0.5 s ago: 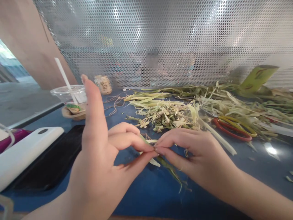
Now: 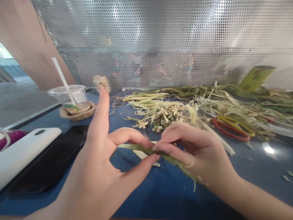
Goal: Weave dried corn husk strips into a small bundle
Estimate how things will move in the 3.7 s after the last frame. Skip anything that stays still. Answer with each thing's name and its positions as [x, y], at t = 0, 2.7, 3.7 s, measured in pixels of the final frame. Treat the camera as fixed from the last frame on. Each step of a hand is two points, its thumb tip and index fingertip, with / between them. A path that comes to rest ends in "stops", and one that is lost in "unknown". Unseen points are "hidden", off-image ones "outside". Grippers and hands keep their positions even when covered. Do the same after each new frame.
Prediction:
woven corn husk strip bundle: [154, 151] [159, 173] [152, 159]
left hand: [154, 150]/[100, 90] [158, 172]/[156, 171] [150, 151]/[137, 108]
right hand: [158, 145]/[160, 154] [190, 193]/[179, 185] [163, 155]/[161, 167]

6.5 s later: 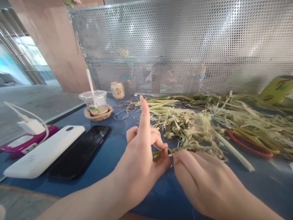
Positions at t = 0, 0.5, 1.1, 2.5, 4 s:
woven corn husk strip bundle: [169, 152] [167, 140] [174, 142] [198, 139] [179, 113]
left hand: [168, 149]/[165, 111] [162, 137]/[137, 98] [171, 135]/[157, 99] [189, 138]/[258, 132] [163, 117]/[149, 89]
right hand: [179, 165]/[179, 175] [194, 140]/[187, 128] [180, 140]/[183, 140] [188, 140]/[185, 144] [196, 119]/[192, 126]

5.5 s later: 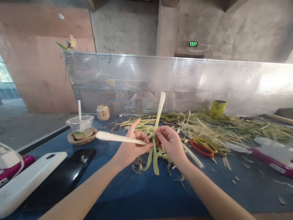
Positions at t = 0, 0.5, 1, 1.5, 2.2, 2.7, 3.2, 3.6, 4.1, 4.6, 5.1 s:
woven corn husk strip bundle: [154, 142] [155, 141] [154, 143] [151, 142] [154, 145] [152, 140] [151, 141] [152, 140] [152, 139] [148, 134] [152, 136]
left hand: [152, 143]/[139, 118] [151, 142]/[139, 116] [154, 143]/[134, 114] [150, 141]/[131, 113] [153, 145]/[140, 114] [151, 137]/[134, 115] [148, 134]/[145, 126] [151, 136]/[148, 124] [152, 138]/[148, 125] [154, 141]/[155, 126] [149, 139]/[151, 134]
right hand: [156, 133]/[158, 134] [155, 134]/[157, 137] [155, 140]/[152, 136] [153, 145]/[146, 137] [155, 133]/[155, 140] [147, 148]/[150, 140] [148, 148]/[152, 151] [152, 145]/[152, 144] [154, 144]/[156, 150] [153, 133]/[154, 128] [154, 130]/[158, 140]

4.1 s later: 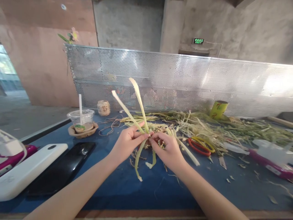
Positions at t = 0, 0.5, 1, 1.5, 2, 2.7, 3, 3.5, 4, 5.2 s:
woven corn husk strip bundle: [149, 135] [146, 130] [149, 132] [141, 134] [145, 135] [143, 141] [146, 137] [147, 138] [144, 138] [146, 141]
left hand: [150, 134]/[146, 122] [151, 137]/[153, 123] [147, 135]/[149, 130] [143, 132]/[139, 124] [143, 135]/[142, 128] [146, 145]/[146, 143] [146, 139]/[147, 135] [145, 139]/[146, 134] [146, 139]/[146, 132] [148, 143]/[149, 136]
right hand: [151, 140]/[153, 146] [150, 129]/[152, 125] [152, 126]/[156, 137] [141, 152]/[137, 155] [152, 133]/[150, 139] [146, 148]/[142, 152] [152, 136]/[147, 140] [153, 136]/[149, 137] [149, 138]/[150, 141] [156, 137]/[159, 141]

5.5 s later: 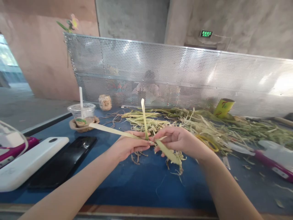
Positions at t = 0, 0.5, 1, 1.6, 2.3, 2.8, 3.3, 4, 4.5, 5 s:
woven corn husk strip bundle: [148, 141] [152, 142] [152, 139] [149, 140] [151, 135] [155, 136] [153, 135] [151, 141] [147, 146] [144, 143]
left hand: [152, 143]/[153, 136] [157, 153]/[158, 146] [154, 139]/[154, 140] [153, 141]/[153, 140] [153, 136]/[155, 132] [156, 139]/[154, 133] [154, 134]/[154, 133] [154, 143]/[152, 141] [155, 154]/[157, 147] [154, 152]/[154, 149]
right hand: [162, 146]/[155, 140] [148, 135]/[147, 134] [150, 132]/[149, 130] [147, 150]/[147, 135] [155, 131]/[156, 131] [155, 126]/[156, 134] [156, 130]/[157, 129] [155, 133]/[161, 111] [142, 133]/[135, 121] [131, 126]/[132, 130]

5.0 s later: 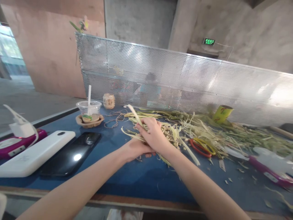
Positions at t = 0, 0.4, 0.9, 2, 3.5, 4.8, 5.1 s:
woven corn husk strip bundle: [148, 141] [154, 140] [160, 140] [156, 136] [155, 140] [155, 149] [156, 149]
left hand: [157, 149]/[158, 147] [162, 146]/[159, 152] [159, 140]/[160, 142] [156, 135]/[159, 135] [156, 137]/[153, 148] [162, 147]/[163, 153] [161, 150]/[164, 156]
right hand: [137, 125]/[138, 129] [149, 119]/[150, 124] [160, 115]/[154, 118] [165, 140]/[159, 140] [160, 143]/[157, 147] [159, 150]/[158, 156] [159, 151]/[159, 156]

